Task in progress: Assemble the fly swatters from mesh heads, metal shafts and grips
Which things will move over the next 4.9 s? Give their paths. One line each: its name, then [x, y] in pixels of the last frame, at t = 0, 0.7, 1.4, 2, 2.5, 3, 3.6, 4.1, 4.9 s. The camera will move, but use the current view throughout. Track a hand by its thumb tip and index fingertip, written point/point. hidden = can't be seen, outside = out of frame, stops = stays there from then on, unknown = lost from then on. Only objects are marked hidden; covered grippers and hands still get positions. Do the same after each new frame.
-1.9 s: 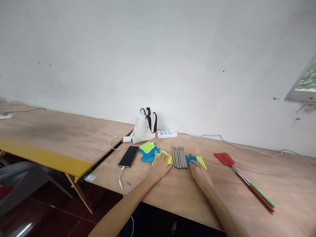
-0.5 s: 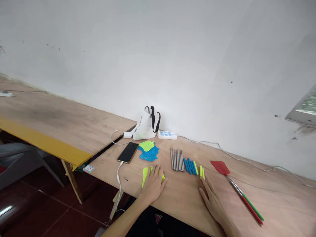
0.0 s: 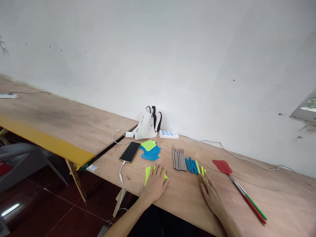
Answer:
yellow-green mesh swatter head: [155, 175] [155, 174] [155, 174] [155, 174] [155, 174] [155, 174] [155, 174] [147, 170] [143, 170]
metal telescopic shaft: [175, 159] [175, 159] [175, 159] [175, 159] [181, 182] [183, 185] [178, 183] [172, 178] [177, 185]
metal telescopic shaft: [173, 159] [173, 159] [173, 159] [173, 159] [177, 182] [181, 186] [176, 184] [171, 180] [177, 188]
yellow-green grip: [202, 172] [199, 182] [198, 182] [197, 181] [196, 181] [190, 181] [186, 182] [186, 181] hidden
yellow-green grip: [205, 174] [203, 184] [200, 182] [200, 182] [199, 182] [194, 182] [188, 182] [188, 181] [198, 182]
left hand: [168, 179]/[167, 171] [167, 174]/[167, 169] [180, 179]/[179, 169] [181, 177]/[180, 168] [189, 216]/[188, 194] [182, 202]/[191, 194] [176, 193]/[184, 185] [154, 177]/[160, 167] [173, 186]/[174, 188]
right hand: [203, 186]/[202, 175] [201, 199]/[197, 186] [193, 193]/[191, 182] [194, 193]/[191, 182] [194, 191]/[192, 180] [189, 191]/[184, 179] [180, 198]/[177, 182] [181, 191]/[177, 181] [195, 189]/[189, 184]

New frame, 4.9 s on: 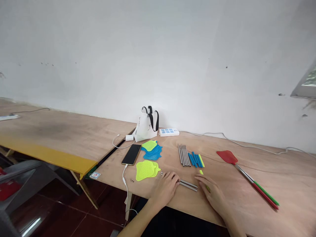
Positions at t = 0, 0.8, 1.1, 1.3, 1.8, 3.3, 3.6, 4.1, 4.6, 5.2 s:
metal telescopic shaft: [182, 181] [178, 176] [179, 176] [179, 179] [177, 178] [174, 176] stops
yellow-green grip: hidden [200, 181] [201, 180] [202, 180] [200, 180] [189, 177] [189, 177] [189, 177] [189, 177] [186, 175]
yellow-green grip: [203, 175] [203, 176] [203, 176] [203, 176] hidden hidden [206, 178] [198, 180] [197, 182] [190, 185]
left hand: [178, 183]/[179, 184] [180, 184]/[182, 180] [179, 184]/[183, 181] [178, 184]/[185, 183] [179, 184]/[185, 182] [178, 182]/[181, 182] [179, 182]/[179, 183] [177, 180]/[177, 182] [177, 180]/[177, 182] [181, 185]/[181, 182]
right hand: [201, 182]/[194, 179] [201, 182]/[199, 181] [202, 181]/[198, 179] [203, 181]/[199, 178] [201, 181]/[197, 179] [201, 180]/[197, 176] [207, 180]/[206, 178] [201, 183]/[197, 180] [199, 184]/[195, 182] [190, 187]/[188, 185]

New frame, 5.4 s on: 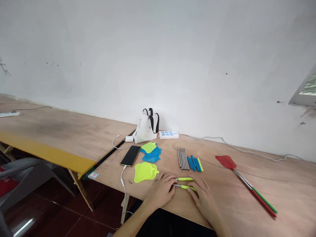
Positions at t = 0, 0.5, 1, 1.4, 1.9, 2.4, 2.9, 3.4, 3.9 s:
metal telescopic shaft: [173, 179] [174, 176] [176, 174] [177, 175] [177, 174] [178, 174] [177, 174] [178, 176] [177, 176]
yellow-green grip: [186, 179] [186, 180] [191, 179] [192, 179] [192, 177] [193, 178] [193, 178] [193, 179] [194, 181]
yellow-green grip: [189, 188] [190, 186] [194, 184] [193, 183] [192, 183] [193, 184] [193, 184] [193, 185] hidden
left hand: [174, 187]/[179, 184] [165, 179]/[171, 178] [166, 179]/[170, 176] [167, 179]/[173, 176] [165, 178]/[172, 175] [166, 178]/[173, 174] [166, 178]/[173, 175] [169, 181]/[176, 179] [156, 172]/[157, 166]
right hand: [188, 190]/[187, 188] [193, 189]/[189, 186] [198, 187]/[194, 183] [196, 187]/[192, 182] [198, 189]/[191, 180] [197, 189]/[192, 180] [197, 189]/[192, 181] [193, 188]/[189, 181] [186, 191]/[182, 183]

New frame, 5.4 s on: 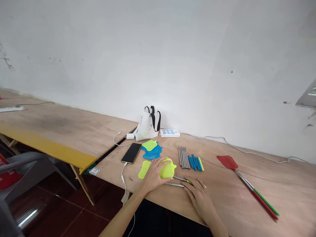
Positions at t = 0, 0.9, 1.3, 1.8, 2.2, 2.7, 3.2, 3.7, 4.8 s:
yellow-green mesh swatter head: [166, 169] [163, 167] [160, 164] [161, 164] [164, 169] [165, 170] [167, 171] [166, 173] [165, 178]
metal telescopic shaft: [181, 179] [182, 180] [180, 172] [181, 178] [182, 181] stops
metal telescopic shaft: [177, 185] [178, 196] [180, 187] [182, 180] [185, 180] [188, 178] [187, 178] [186, 181] [184, 184]
yellow-green grip: [197, 184] [205, 189] [199, 179] [203, 184] [206, 188] stops
yellow-green grip: hidden hidden [209, 208] [210, 197] [211, 198] [212, 199] [212, 198] [217, 201] [211, 196]
left hand: [172, 179]/[171, 162] [169, 174]/[168, 161] [166, 169]/[162, 155] [168, 171]/[164, 158] [171, 178]/[169, 165] [170, 178]/[169, 162] [173, 183]/[172, 164] [170, 182]/[175, 168] [168, 191]/[175, 168]
right hand: [187, 188]/[181, 182] [192, 187]/[185, 182] [187, 178]/[180, 173] [190, 187]/[188, 188] [192, 185]/[187, 180] [193, 183]/[190, 181] [192, 184]/[189, 181] [189, 186]/[187, 181] [189, 185]/[185, 181]

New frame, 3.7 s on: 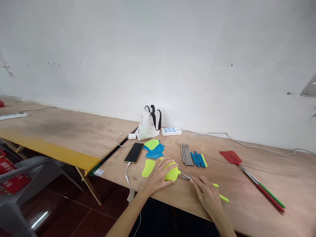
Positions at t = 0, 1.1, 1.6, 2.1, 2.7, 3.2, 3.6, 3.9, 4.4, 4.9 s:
yellow-green mesh swatter head: [170, 171] [168, 176] [153, 181] [154, 182] [154, 186] [154, 181] [160, 165] hidden hidden hidden
yellow-green mesh swatter head: [150, 169] [150, 169] [153, 169] [153, 168] [154, 168] [156, 166] [157, 158] [166, 165] stops
metal telescopic shaft: [190, 178] [188, 181] [179, 181] [180, 182] [180, 184] [180, 182] [181, 175] [184, 177] stops
yellow-green grip: [211, 184] [211, 184] [211, 184] [210, 182] [208, 181] [210, 182] [213, 184] [211, 185] [218, 190] [217, 190]
yellow-green grip: [222, 197] [216, 192] [205, 187] [196, 184] [197, 185] [198, 185] [197, 184] [196, 184] stops
left hand: [174, 180]/[178, 165] [172, 188]/[178, 166] [157, 166]/[160, 160] [156, 167]/[150, 159] [156, 171]/[148, 161] [157, 162]/[150, 157] [156, 152]/[154, 152] [165, 159]/[163, 159] stops
right hand: [193, 183]/[191, 178] [193, 182]/[189, 178] [189, 183]/[186, 179] [190, 182]/[189, 181] [190, 184]/[190, 182] [190, 183]/[189, 182] [190, 180]/[189, 180] [195, 181]/[187, 174] [199, 183]/[188, 171] [199, 184]/[189, 170]

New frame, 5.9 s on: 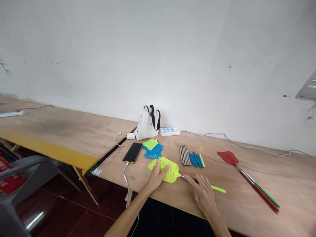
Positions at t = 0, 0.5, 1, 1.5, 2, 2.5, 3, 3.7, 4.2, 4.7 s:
yellow-green mesh swatter head: [156, 166] [156, 166] [156, 166] [156, 166] [159, 175] stops
yellow-green mesh swatter head: [168, 170] [170, 172] [172, 174] [159, 165] [161, 166] stops
metal telescopic shaft: [188, 179] [189, 183] [191, 185] [178, 174] [182, 172] [183, 168] [183, 170] stops
yellow-green grip: [218, 189] [219, 201] [221, 202] [208, 187] [198, 176] [197, 170] [198, 173] stops
yellow-green grip: hidden hidden hidden hidden [195, 188] [199, 184] [199, 182] stops
left hand: [169, 166]/[166, 159] [170, 167]/[168, 161] [174, 172]/[171, 168] [161, 164]/[158, 154] [163, 171]/[162, 167] [163, 170]/[165, 164] stops
right hand: [200, 187]/[185, 174] [187, 183]/[183, 181] [191, 185]/[185, 182] [186, 183]/[182, 179] [187, 182]/[188, 180] [196, 185]/[197, 175] [196, 184]/[198, 176] [196, 183]/[200, 176] [196, 183]/[202, 183] [197, 183]/[200, 181]

